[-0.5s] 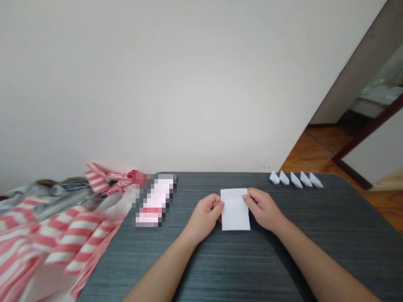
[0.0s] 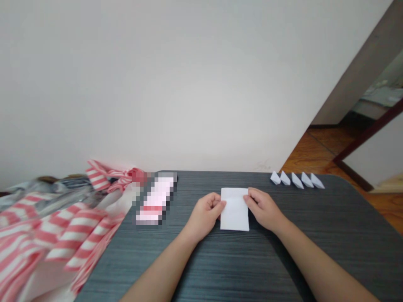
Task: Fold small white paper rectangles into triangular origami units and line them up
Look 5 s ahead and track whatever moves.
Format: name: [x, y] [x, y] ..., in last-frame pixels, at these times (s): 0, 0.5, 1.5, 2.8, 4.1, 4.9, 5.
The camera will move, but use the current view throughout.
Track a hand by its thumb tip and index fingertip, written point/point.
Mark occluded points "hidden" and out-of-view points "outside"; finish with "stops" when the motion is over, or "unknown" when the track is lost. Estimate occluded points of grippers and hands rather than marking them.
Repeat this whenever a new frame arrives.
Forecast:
thin stack of white paper: [234, 209] [234, 208] [195, 189] [187, 192] stops
left hand: [229, 202]/[224, 207] [229, 202]/[225, 206] [201, 200]/[209, 192] [225, 200]/[227, 202] [226, 201]/[226, 196] [228, 202]/[224, 208] [228, 203]/[225, 207]
right hand: [245, 196]/[252, 206] [242, 200]/[250, 208] [243, 198]/[252, 206] [243, 202]/[240, 201] [241, 202]/[236, 198] stops

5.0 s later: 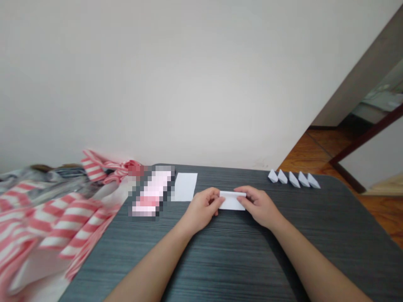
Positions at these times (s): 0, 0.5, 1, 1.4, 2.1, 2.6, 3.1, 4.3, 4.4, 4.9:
white paper rectangle: [232, 200] [232, 201] [231, 209] [233, 212] [233, 209] [233, 207] [233, 204] [228, 212] [228, 212] [229, 215]
left hand: [225, 199]/[221, 203] [223, 198]/[220, 205] [228, 203]/[223, 212] [229, 206]/[224, 214] [227, 204]/[222, 210] [227, 203]/[221, 208] [225, 201]/[220, 206] [223, 198]/[220, 209] stops
right hand: [238, 199]/[233, 193] [238, 199]/[233, 193] [231, 204]/[228, 204] [231, 203]/[231, 207] [234, 199]/[234, 207] [237, 198]/[237, 204] [240, 195]/[241, 204] [236, 200]/[238, 210] [236, 200]/[240, 209] [234, 206]/[233, 210]

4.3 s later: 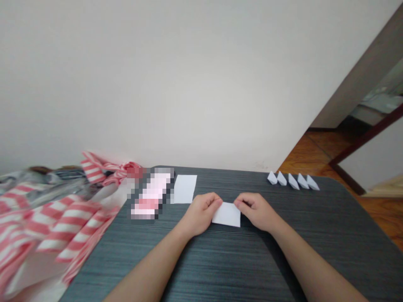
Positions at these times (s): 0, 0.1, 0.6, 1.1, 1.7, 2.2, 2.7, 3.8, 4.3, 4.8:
white paper rectangle: [227, 214] [227, 214] [228, 217] [230, 201] [229, 202] stops
left hand: [222, 201]/[219, 211] [222, 200]/[220, 210] [222, 201]/[219, 211] [224, 200]/[221, 205] [223, 201]/[225, 201] [220, 198]/[224, 199] [224, 202]/[223, 200] [226, 204]/[227, 205] stops
right hand: [235, 203]/[237, 212] [235, 202]/[239, 212] [233, 208]/[232, 213] [236, 198]/[238, 201] [235, 203]/[233, 201] stops

